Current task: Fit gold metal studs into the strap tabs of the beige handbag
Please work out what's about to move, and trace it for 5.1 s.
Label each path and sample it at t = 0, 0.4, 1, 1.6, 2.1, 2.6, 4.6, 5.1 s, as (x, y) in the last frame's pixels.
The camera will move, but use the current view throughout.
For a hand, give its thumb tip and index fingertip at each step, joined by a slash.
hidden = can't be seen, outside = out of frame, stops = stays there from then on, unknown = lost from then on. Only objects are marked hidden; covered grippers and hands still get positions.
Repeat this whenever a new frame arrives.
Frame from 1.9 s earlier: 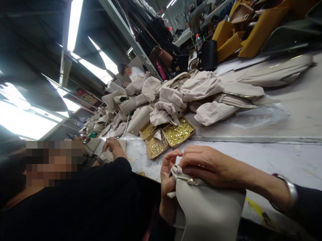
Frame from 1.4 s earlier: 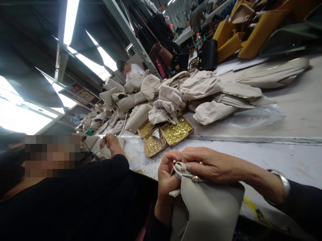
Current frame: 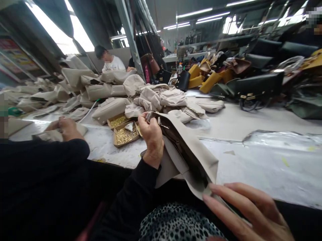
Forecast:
beige handbag: (185, 157) (191, 154) (183, 159) (175, 156) (177, 158) (168, 158) hidden (138, 145)
left hand: (153, 118)/(150, 113) (164, 134)/(161, 124) (180, 145)/(179, 148) (182, 137)/(184, 133) (185, 140)/(185, 141) (175, 128)/(180, 128) (72, 123)/(75, 130) (135, 120)/(134, 116)

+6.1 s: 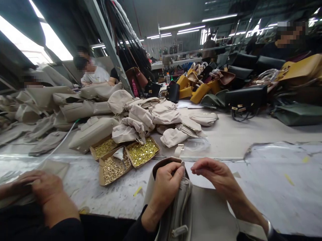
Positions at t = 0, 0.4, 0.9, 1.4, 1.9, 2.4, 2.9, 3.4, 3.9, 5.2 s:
beige handbag: (184, 208) (184, 209) (184, 210) (190, 214) (192, 218) (176, 210) (175, 210) (182, 224) (157, 230) (156, 221)
left hand: (183, 168)/(187, 173) (189, 169)/(193, 173) (189, 170)/(194, 171) (189, 172)/(193, 172) (194, 180)/(198, 176) (171, 164)/(179, 154) (182, 161)/(185, 160) (181, 159)/(180, 163) (153, 167)/(154, 167) (154, 166)/(156, 169)
right hand: (195, 170)/(194, 170) (192, 170)/(193, 169) (192, 169)/(192, 168) (193, 169)/(194, 168) (196, 172)/(195, 170) (196, 171)/(195, 168) (199, 167)/(197, 167) (183, 165)/(184, 166) (164, 184)/(163, 187) (165, 174)/(159, 176)

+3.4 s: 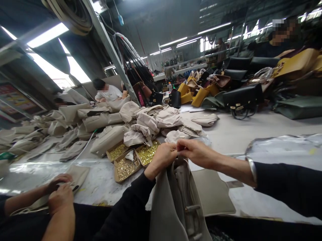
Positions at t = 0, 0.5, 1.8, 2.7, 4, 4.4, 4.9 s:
beige handbag: (180, 201) (161, 208) (161, 203) (162, 201) (162, 197) (163, 195) (163, 198)
left hand: (180, 152)/(179, 156) (157, 160)/(158, 162) (158, 160)/(160, 163) (162, 161)/(163, 166) (162, 159)/(163, 164) (162, 158)/(163, 164) (166, 162)/(166, 161)
right hand: (179, 155)/(179, 155) (166, 172)/(165, 175) (167, 167)/(163, 168) (168, 167)/(164, 168) (164, 165)/(170, 164) (164, 164)/(168, 165) (167, 163)/(170, 164)

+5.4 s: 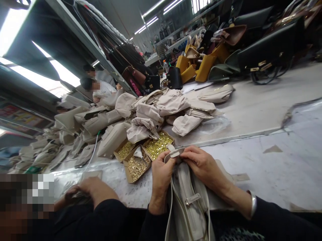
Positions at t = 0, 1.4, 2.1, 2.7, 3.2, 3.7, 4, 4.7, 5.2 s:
left hand: (177, 156)/(174, 153) (177, 156)/(174, 154) (176, 160)/(173, 156) (171, 160)/(168, 157) (170, 162)/(167, 160) (175, 160)/(172, 156) (176, 159)/(174, 156) stops
right hand: (184, 158)/(179, 160) (178, 154)/(174, 153) (178, 156)/(177, 154) (170, 158)/(172, 158) (168, 158)/(171, 158) (175, 155)/(177, 157) (176, 156)/(176, 157) stops

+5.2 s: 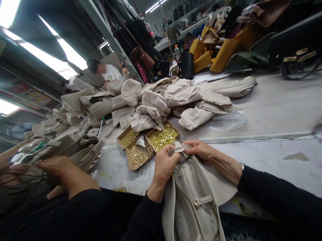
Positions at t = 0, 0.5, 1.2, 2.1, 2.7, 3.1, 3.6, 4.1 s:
beige handbag: (194, 198) (194, 199) (192, 200) (190, 205) (185, 194) (187, 187) (188, 180) (185, 182)
left hand: (180, 153)/(179, 152) (181, 153)/(179, 149) (178, 155)/(178, 150) (177, 171)/(177, 168) (180, 175)/(176, 169) (184, 176)/(181, 171) (185, 176)/(183, 172) (183, 178)/(182, 175)
right hand: (182, 153)/(183, 152) (181, 149)/(178, 148) (180, 152)/(175, 145) (184, 165)/(179, 173) (212, 165)/(197, 154) (145, 158)/(146, 160) (145, 159)/(148, 160) (142, 161)/(143, 161)

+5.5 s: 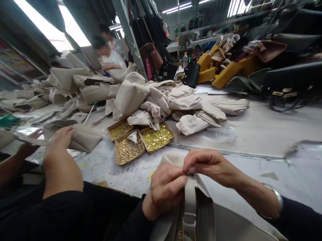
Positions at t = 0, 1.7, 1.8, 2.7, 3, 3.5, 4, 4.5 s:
beige handbag: (191, 211) (203, 226) (203, 225) (188, 211) (187, 208) (184, 205) stops
left hand: (186, 183)/(188, 180) (189, 185)/(194, 184) (188, 183)/(191, 181) (180, 156)/(183, 149) (181, 156)/(184, 149) (180, 156)/(181, 148) (177, 159)/(180, 148) (174, 155)/(177, 145)
right hand: (188, 169)/(186, 172) (189, 180)/(199, 184) (190, 177)/(194, 180) (194, 169)/(179, 161) (188, 163)/(182, 150) (188, 151)/(186, 152) (184, 150)/(183, 151) (182, 149)/(181, 150)

